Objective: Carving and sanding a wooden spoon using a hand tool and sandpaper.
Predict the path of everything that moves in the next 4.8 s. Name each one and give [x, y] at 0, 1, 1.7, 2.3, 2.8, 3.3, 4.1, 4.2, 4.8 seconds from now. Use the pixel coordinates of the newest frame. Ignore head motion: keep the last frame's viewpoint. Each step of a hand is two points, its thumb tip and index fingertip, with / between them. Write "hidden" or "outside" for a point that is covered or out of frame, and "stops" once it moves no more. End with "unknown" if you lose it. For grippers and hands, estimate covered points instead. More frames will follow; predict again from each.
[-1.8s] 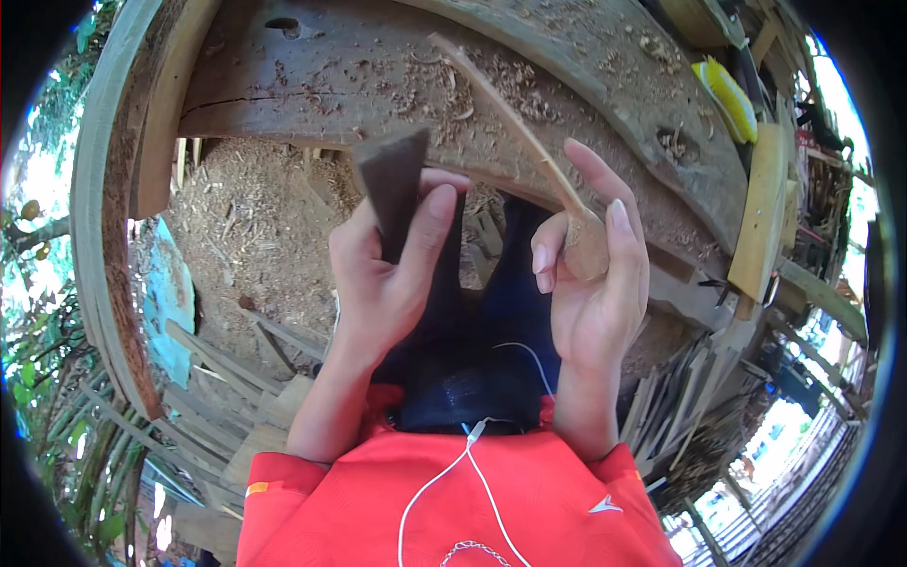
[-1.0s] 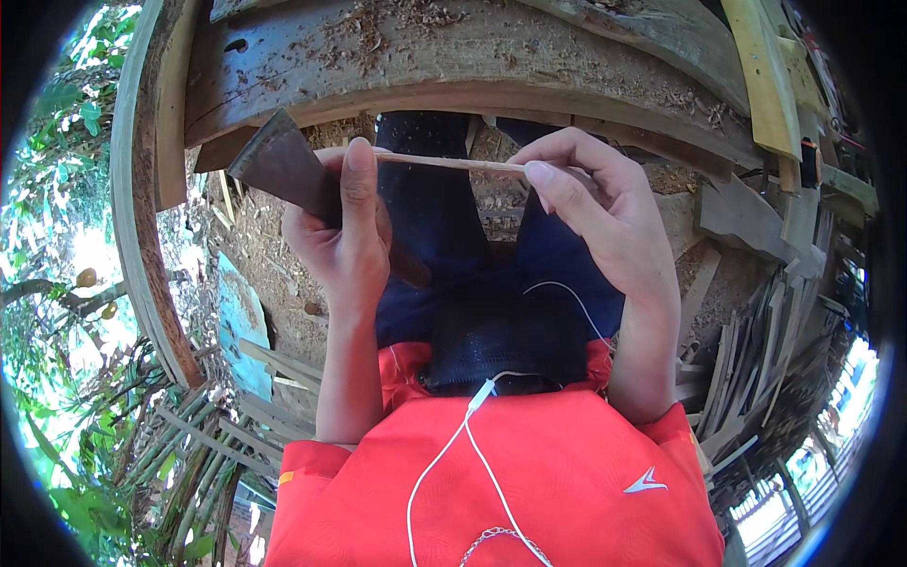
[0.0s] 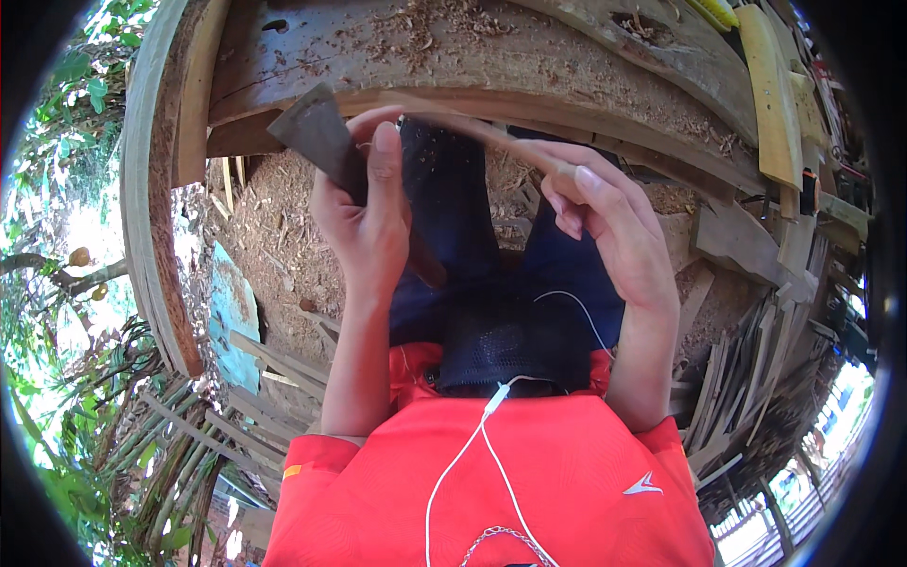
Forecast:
wooden spoon: [496, 137] [445, 36] [452, 41] [460, 40] [471, 49] [476, 49] [485, 43] [460, 38] [444, 30]
wide-bladed carving knife with wooden handle: [347, 167] [464, 109] [476, 115] [482, 110] [474, 105] [468, 95] [458, 93] [457, 93] [484, 114]
left hand: [377, 132]/[395, 120] [475, 126]/[464, 118] [486, 131]/[473, 121] [492, 134]/[477, 118] [486, 127]/[473, 117] [478, 119]/[467, 119] [461, 110]/[465, 125] [465, 116]/[463, 120] [490, 138]/[477, 122]
right hand: [586, 166]/[529, 147] [470, 93]/[462, 41] [478, 103]/[473, 52] [486, 98]/[487, 45] [494, 107]/[494, 56] [503, 125]/[502, 69] [548, 73]/[503, 45] [511, 56]/[477, 36] [487, 60]/[470, 27]

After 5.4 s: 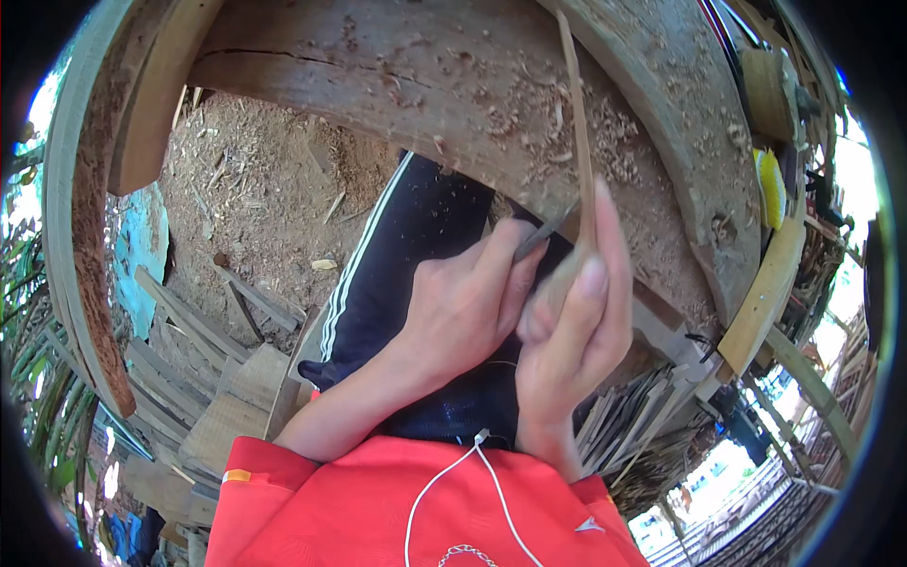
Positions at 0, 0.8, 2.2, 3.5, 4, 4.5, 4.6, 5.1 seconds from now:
wooden spoon: [585, 170] [576, 190] [627, 379] [570, 139] [576, 128] [569, 118] stops
wide-bladed carving knife with wooden handle: [537, 237] [529, 230] [478, 358] [513, 189] [521, 208] [529, 212] [531, 211] [528, 204]
left hand: [533, 259]/[526, 244] [531, 253]/[522, 242] [607, 352]/[586, 317] [510, 217]/[499, 202] [525, 233]/[508, 215] [531, 233]/[512, 221] [533, 233]/[516, 219] [527, 227]/[520, 204]
right hand: [601, 269]/[597, 198] [570, 296]/[584, 223] [652, 412]/[651, 369] [566, 229]/[591, 176] [568, 225]/[606, 175] [572, 221]/[603, 173] [572, 227]/[601, 177] [577, 214]/[610, 169]

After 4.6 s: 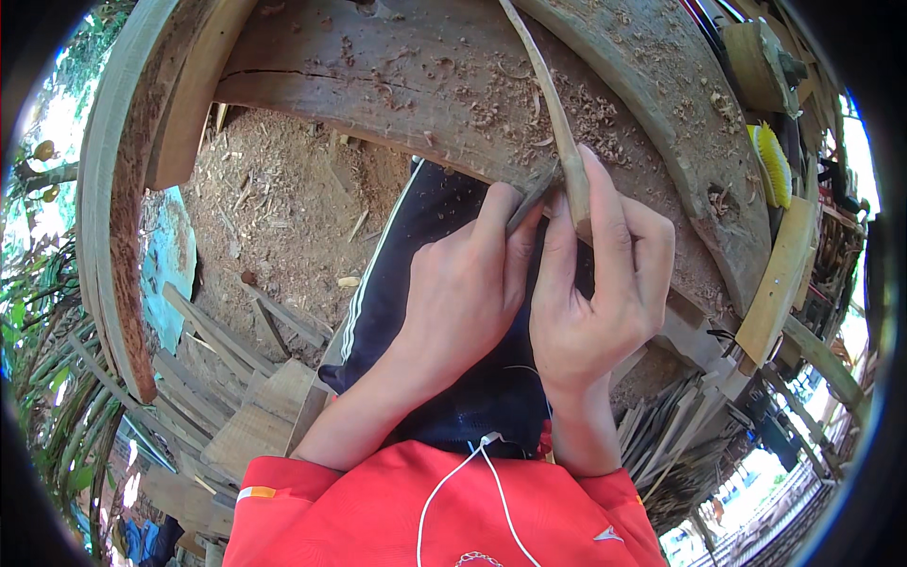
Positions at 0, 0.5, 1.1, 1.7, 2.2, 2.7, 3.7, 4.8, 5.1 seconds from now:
wooden spoon: [556, 111] [549, 104] [574, 236] [687, 311] [703, 304] [806, 312] [833, 355] hidden hidden
wide-bladed carving knife with wooden handle: [529, 201] [526, 196] [493, 171] [652, 26] [626, 11] stops
sheet of sandpaper: hidden hidden [791, 137] [791, 137] [791, 137] [791, 137] [848, 273] [651, 384] [629, 359]
left hand: [534, 224]/[517, 212] [528, 219]/[520, 197] [503, 196]/[493, 203] [706, 86]/[697, 49] [663, 80]/[691, 52] [600, 199]/[660, 147] [646, 298]/[720, 256] [738, 315]/[667, 285] [721, 343]/[657, 316]
right hand: [569, 213]/[587, 157] [572, 199]/[592, 147] [585, 321]/[625, 295] [655, 369]/[690, 349] [673, 362]/[704, 335] [860, 277]/[840, 272] [848, 283]/[834, 265] [641, 436]/[661, 424] [606, 397]/[628, 370]

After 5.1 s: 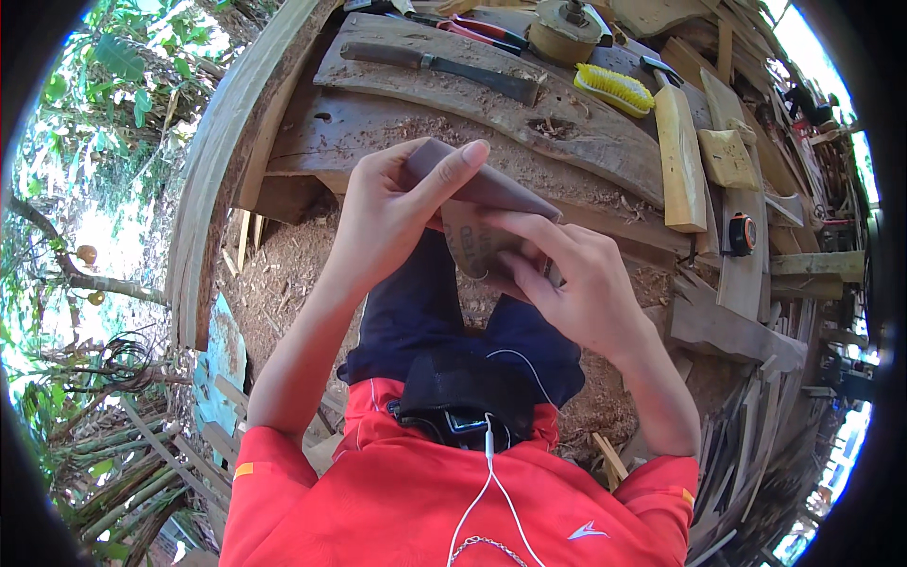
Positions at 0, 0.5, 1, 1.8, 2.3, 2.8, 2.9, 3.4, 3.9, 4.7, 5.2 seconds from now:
wooden spoon: hidden hidden hidden hidden [490, 315] [554, 209] [519, 230] [522, 239] [525, 249] [509, 245] [483, 206]
sheet of sandpaper: [482, 220] [502, 200] [561, 154] [538, 184] [428, 204] [431, 265] [441, 279] [486, 259] [495, 282] [421, 162] [465, 200]
left hand: [474, 150]/[469, 180] [524, 172]/[503, 208] [580, 258]/[547, 222] [545, 247]/[477, 177] [410, 193]/[373, 189] [413, 232]/[385, 205] [425, 256]/[406, 221] [457, 247]/[439, 241] [481, 286]/[491, 234] [470, 236]/[492, 199] [464, 215]/[460, 187]
right hand: [508, 275]/[495, 234] [478, 273]/[494, 194] [526, 210]/[555, 140] [591, 182]/[593, 164] [522, 207]/[536, 171] [623, 149]/[589, 169] [557, 161]/[532, 199] [563, 182]/[505, 198] [543, 190]/[490, 208] [518, 253]/[515, 252] [520, 234]/[517, 224]

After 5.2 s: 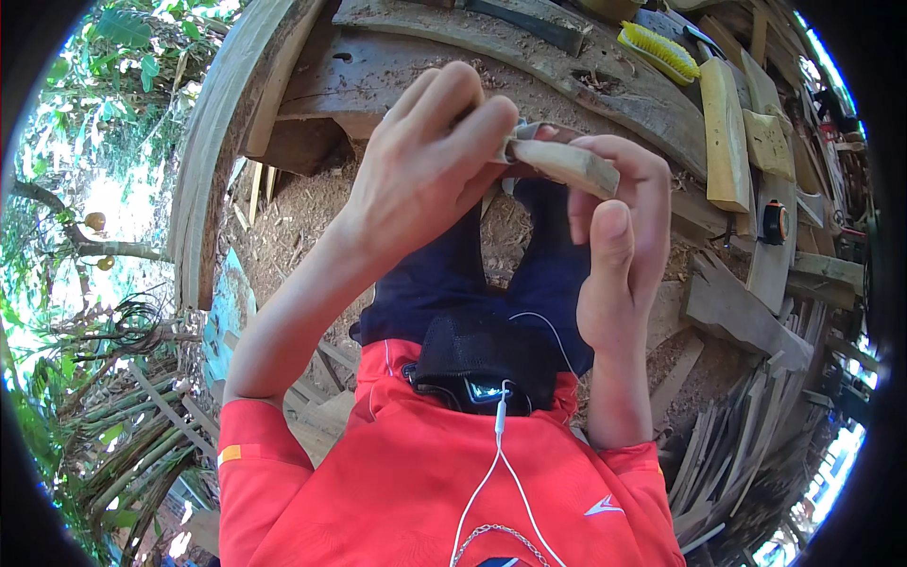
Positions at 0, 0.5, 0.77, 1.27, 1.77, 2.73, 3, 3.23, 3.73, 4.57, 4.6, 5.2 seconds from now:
wooden spoon: [531, 152] [502, 62] [517, 101] [541, 195] [530, 204] [484, 169] [467, 182] [463, 203] [450, 177] [445, 171] [460, 193] [464, 200]
sheet of sandpaper: [507, 145] [557, 134] [551, 152] [518, 188] [513, 192] [465, 159] [444, 173] [438, 187] [429, 164] [448, 188] stops
left hand: [505, 161]/[505, 128] [556, 102]/[487, 93] [556, 132]/[505, 109] [499, 196]/[493, 161] [514, 183]/[468, 159] [481, 163]/[430, 136] [462, 176]/[412, 150] [465, 181]/[408, 154] [443, 173]/[402, 154] [435, 173]/[423, 156] [438, 174]/[428, 157] [471, 175]/[420, 157]
right hand: [579, 185]/[571, 175] [528, 199]/[557, 197] [522, 208]/[548, 207] [591, 223]/[594, 174] [558, 240]/[584, 243] [505, 208]/[520, 203] [497, 229]/[520, 225] [506, 226]/[528, 245] [488, 234]/[523, 233] [496, 227]/[485, 264] [497, 226]/[484, 267] [473, 240]/[488, 270]

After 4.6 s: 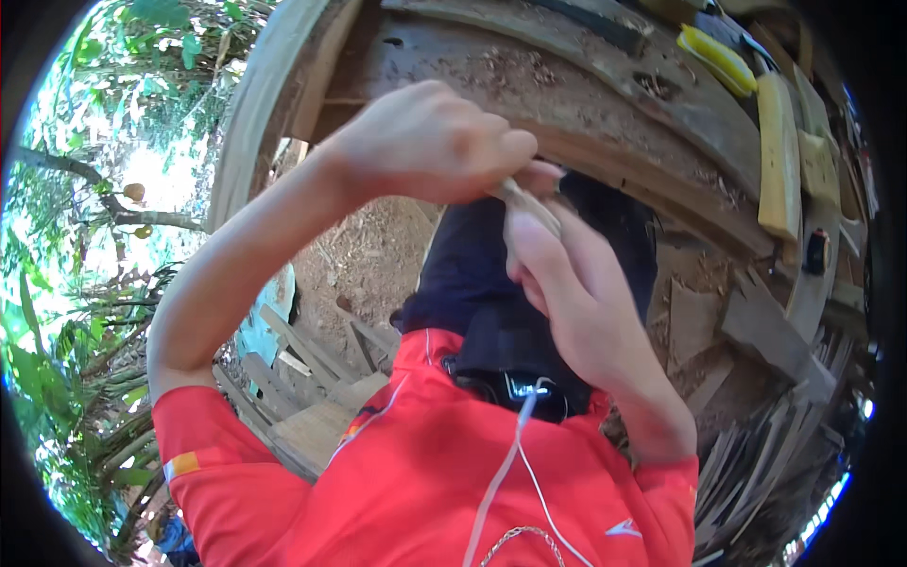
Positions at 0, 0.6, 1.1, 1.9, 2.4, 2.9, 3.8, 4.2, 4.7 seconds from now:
wooden spoon: [516, 197] [520, 204] [509, 194] [509, 212] [488, 205] [483, 182] [508, 185] [486, 191] [501, 191]
sheet of sandpaper: [502, 187] [497, 188] [488, 179] [490, 200] [468, 191] [444, 164] [483, 162] [452, 145] [488, 172]
left hand: [491, 171]/[482, 153] [525, 176]/[474, 153] [506, 174]/[464, 152] [489, 185]/[470, 167] [497, 165]/[446, 161] [483, 155]/[433, 147] [488, 140]/[448, 132] [500, 158]/[455, 134] [492, 139]/[460, 128]
right hand: [552, 235]/[534, 275] [527, 248]/[538, 278] [530, 235]/[560, 239] [535, 248]/[560, 253] [501, 253]/[541, 264] [535, 231]/[530, 251] [567, 211]/[551, 266] [559, 230]/[555, 286] [544, 219]/[526, 273]

